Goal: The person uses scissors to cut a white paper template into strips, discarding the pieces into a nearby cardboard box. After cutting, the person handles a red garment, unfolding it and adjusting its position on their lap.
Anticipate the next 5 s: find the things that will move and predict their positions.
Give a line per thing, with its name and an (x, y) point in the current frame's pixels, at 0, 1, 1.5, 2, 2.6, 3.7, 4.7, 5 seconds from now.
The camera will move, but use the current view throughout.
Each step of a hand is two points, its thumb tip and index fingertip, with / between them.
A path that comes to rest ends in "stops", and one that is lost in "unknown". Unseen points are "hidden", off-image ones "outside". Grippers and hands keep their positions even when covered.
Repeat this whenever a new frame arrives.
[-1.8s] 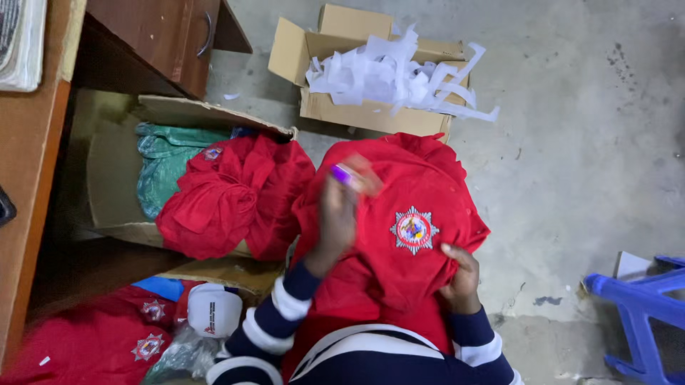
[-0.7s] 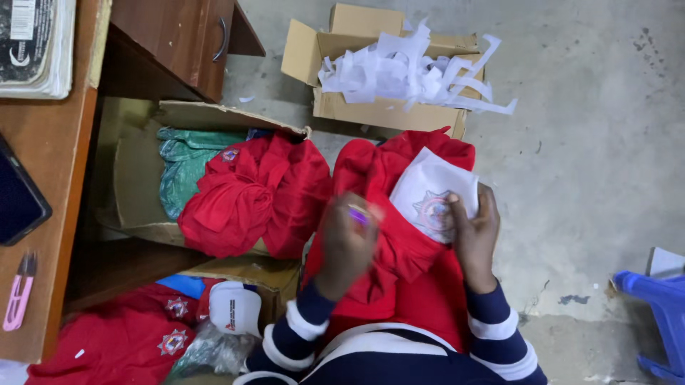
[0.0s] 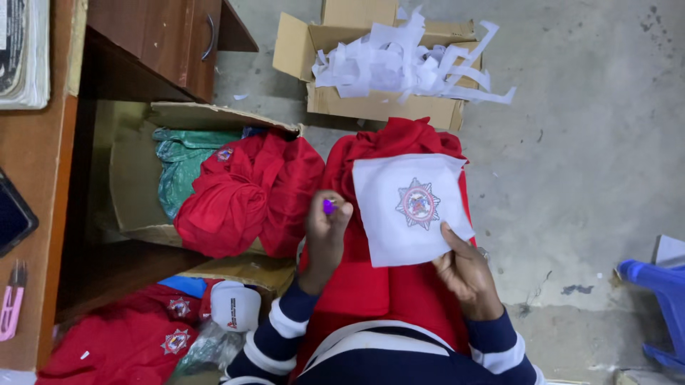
purple-capped lighter: (329, 207) (85, 211) outside outside hidden hidden hidden hidden
black-handled scissors: hidden outside outside (153, 274) (400, 280) (407, 250) (364, 243) (369, 275)
red polo shirt with badge: (391, 155) (431, 204) (416, 159) (385, 172) (402, 175) (385, 176) (392, 173) (399, 179)
white backing paper sheet: (413, 207) (479, 214) (415, 184) (445, 166) (469, 153) (453, 172) (442, 207) (463, 226)
left hand: (349, 211)/(343, 212) (102, 214)/(66, 201) outside (215, 219)/(204, 209) (381, 325)/(379, 314) (406, 294)/(394, 279) (332, 284)/(329, 272) (336, 317)/(341, 295)
right hand: (446, 232)/(441, 213) (473, 248)/(472, 245) (422, 238)/(410, 223) (461, 176)/(440, 170) (489, 167)/(466, 171) (452, 216)/(451, 247) (501, 207)/(439, 200) (459, 223)/(463, 233)

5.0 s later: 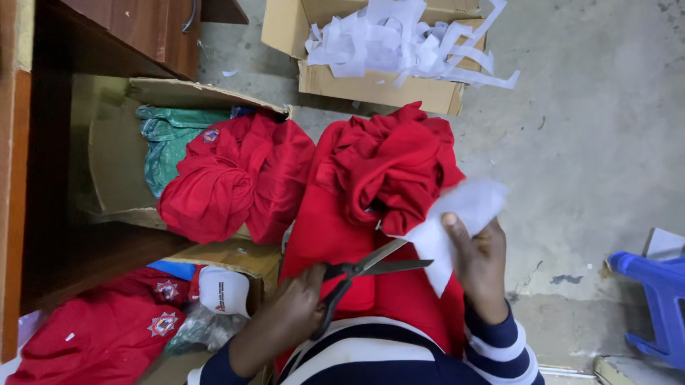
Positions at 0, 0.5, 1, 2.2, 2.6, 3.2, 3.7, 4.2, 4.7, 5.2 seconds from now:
black-handled scissors: (356, 269) (369, 272) (368, 271) (372, 285) (365, 279) (365, 291) (375, 290) (369, 292) (363, 294) (359, 293)
red polo shirt with badge: (391, 171) (386, 176) (386, 174) (390, 187) (387, 190) (384, 194) (382, 194) (377, 195) stops
white backing paper sheet: (455, 222) (436, 239) (429, 247) (432, 259) (435, 273) (430, 294) (424, 297) (401, 287) (394, 299) (382, 300)
left hand: (322, 309)/(327, 288) (350, 314)/(345, 304) (370, 321)/(343, 299) (352, 324)/(346, 300) (332, 311)/(331, 298) (342, 331)/(333, 300) (351, 330)/(346, 294) (353, 330)/(340, 321) (338, 339)/(329, 314) (329, 337)/(324, 325)
right hand: (451, 220)/(455, 230) (427, 253)/(428, 259) (420, 254)/(435, 274) (421, 280)/(415, 262) (424, 277)/(444, 286) (442, 282)/(451, 300) (427, 299)/(426, 305) (407, 295)/(401, 291) (415, 294)/(401, 284) (393, 298)/(401, 312)

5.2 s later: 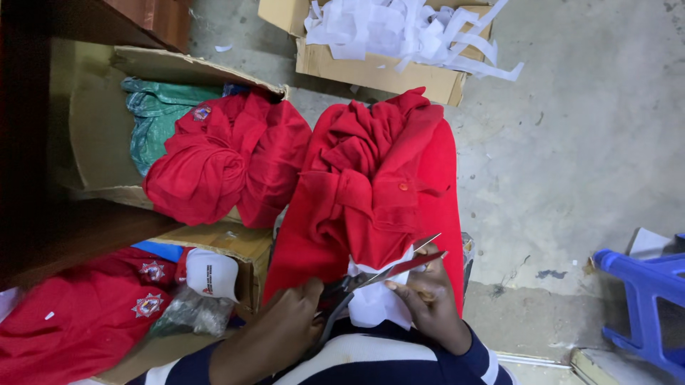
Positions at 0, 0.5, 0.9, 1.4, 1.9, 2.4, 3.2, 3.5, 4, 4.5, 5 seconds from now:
black-handled scissors: (356, 282) (318, 194) (265, 143) (205, 152) (465, 227) (334, 167) (348, 145) (369, 164) (290, 107) (302, 115) (331, 100)
red polo shirt with badge: (375, 182) (391, 175) (391, 175) (391, 175) hidden hidden hidden hidden hidden hidden hidden
red polo shirt with badge: (203, 176) (203, 176) (203, 176) (225, 171) (389, 147) (382, 201) (367, 214) (372, 209) (362, 211) (368, 232) (362, 233)
white backing paper sheet: (380, 291) (535, 252) (436, 11) (408, 16) hidden hidden hidden hidden hidden hidden hidden
white backing paper sheet: hidden hidden hidden hidden hidden (435, 150) (395, 158) (383, 182) (360, 183) (389, 144) (414, 162)
left hand: (322, 325)/(318, 313) (325, 240)/(326, 229) (265, 178)/(253, 172) (220, 172)/(213, 171) (441, 280)/(437, 252) (368, 204)/(342, 175) (344, 189)/(332, 177) (373, 211)/(360, 181) (314, 139)/(294, 132) (315, 139)/(330, 135) (364, 158)/(350, 137)
right hand: (390, 288)/(397, 303) (476, 221)/(479, 189) (455, 8)/outside (404, 70)/(402, 64) (393, 116)/(357, 132) (392, 193)/(371, 183) (439, 233)/(405, 243) (368, 163)/(389, 146) (383, 211)/(370, 212) (399, 166)/(405, 167) (406, 199)/(411, 172)

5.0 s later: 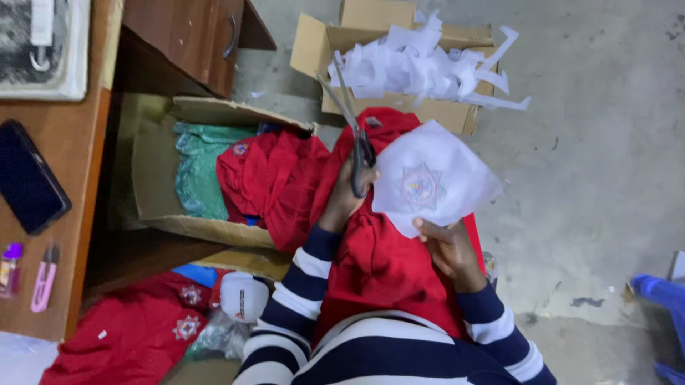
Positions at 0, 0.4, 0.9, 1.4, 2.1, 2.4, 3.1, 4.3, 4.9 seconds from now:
black-handled scissors: (355, 130) (374, 175) (373, 174) (362, 201) (378, 288) (391, 264) (407, 250) (377, 264) (378, 260)
red polo shirt with badge: (385, 246) (400, 250) (394, 244) (388, 202) (392, 195) (392, 185) (386, 180) (393, 186) (390, 186)
white backing paper sheet: (430, 180) (416, 177) (423, 170) (436, 201) (458, 169) (460, 179) (450, 200) (446, 216) (441, 220)
left hand: (385, 179)/(372, 161) (386, 217)/(373, 191) (411, 227)/(394, 191) (381, 232)/(366, 204) (362, 329)/(353, 316) (380, 311)/(374, 307) (398, 291)/(386, 260) (347, 313)/(350, 284) (356, 296)/(356, 281)
right hand: (424, 211)/(427, 189) (484, 200)/(507, 190) (414, 221)/(414, 203) (432, 243)/(431, 222) (462, 190)/(451, 176) (459, 201)/(466, 242) (439, 233)/(447, 205) (439, 239)/(436, 238) (431, 255)/(417, 248)

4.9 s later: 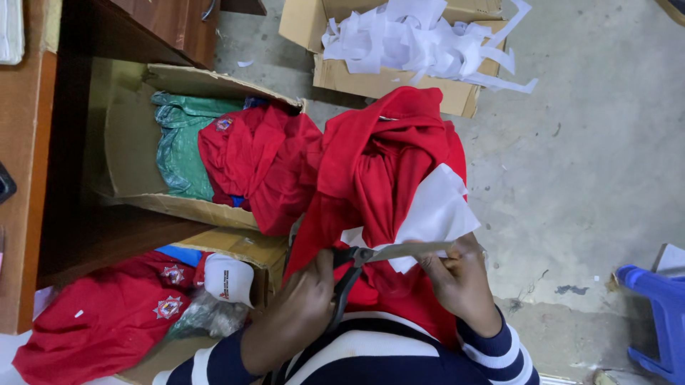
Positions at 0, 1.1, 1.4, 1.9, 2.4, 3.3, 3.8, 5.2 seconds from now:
black-handled scissors: (364, 256) (348, 254) (339, 260) (364, 265) (372, 263) (360, 259) (361, 264) (358, 255)
red polo shirt with badge: (380, 176) (381, 171) (379, 175) (385, 177) (392, 178) (391, 176) (395, 179) (387, 189)
white backing paper sheet: (433, 217) (426, 246) (425, 253) (443, 253) (440, 264) (440, 267) (458, 251) (460, 231)
left hand: (339, 293)/(339, 277) (313, 290)/(308, 279) (321, 280)/(301, 274) (330, 308)/(330, 289) (341, 302)/(343, 285) (313, 271)/(323, 268) (318, 302)/(326, 279) (340, 298)/(336, 277)
right hand: (421, 254)/(406, 245) (421, 272)/(438, 226) (408, 235)/(435, 256) (426, 259)/(422, 264) (415, 273)/(407, 261) (444, 254)/(438, 245) (433, 258)/(430, 260) (481, 247)/(476, 275)

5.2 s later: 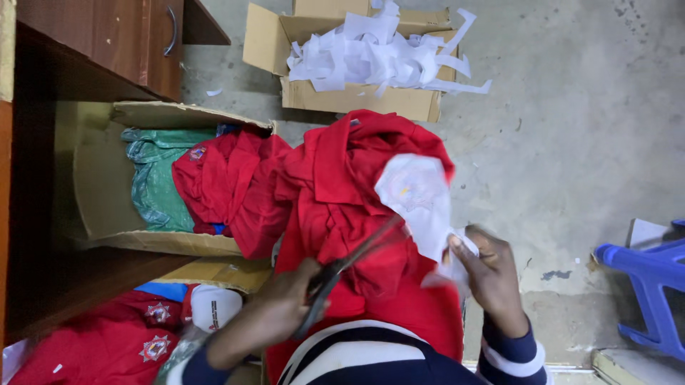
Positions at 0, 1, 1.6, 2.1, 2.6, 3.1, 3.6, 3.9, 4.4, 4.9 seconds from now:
black-handled scissors: (340, 265) (371, 249) (351, 283) (363, 255) (364, 243) (358, 184) (346, 173) (226, 160) (230, 184) (270, 183)
red polo shirt with badge: (362, 198) (352, 192) (350, 191) (353, 191) (351, 191) (377, 189) (366, 179) stops
red polo shirt with badge: (230, 184) (230, 184) (230, 184) (230, 184) (230, 184) (230, 184) (230, 184) (230, 184) (235, 185) (220, 196)
white backing paper sheet: (433, 230) (425, 241) (440, 237) (431, 270) (428, 274) (469, 158) (397, 41) hidden hidden hidden
left hand: (327, 311)/(321, 289) (379, 282)/(364, 275) (340, 333)/(333, 317) (357, 312)/(351, 285) (341, 294)/(345, 274) (377, 225)/(376, 213) (358, 211)/(356, 209) (250, 176)/(237, 177) (230, 194)/(218, 196) (308, 216)/(314, 198)
right hand: (454, 243)/(453, 270) (430, 233)/(448, 263) (444, 213)/(418, 197) (399, 257)/(402, 230) (412, 250)/(409, 254) (462, 131)/(450, 120) (385, 72)/(392, 71) (412, 95)/(397, 91) (352, 200)/(359, 151) (320, 183)/(295, 200)

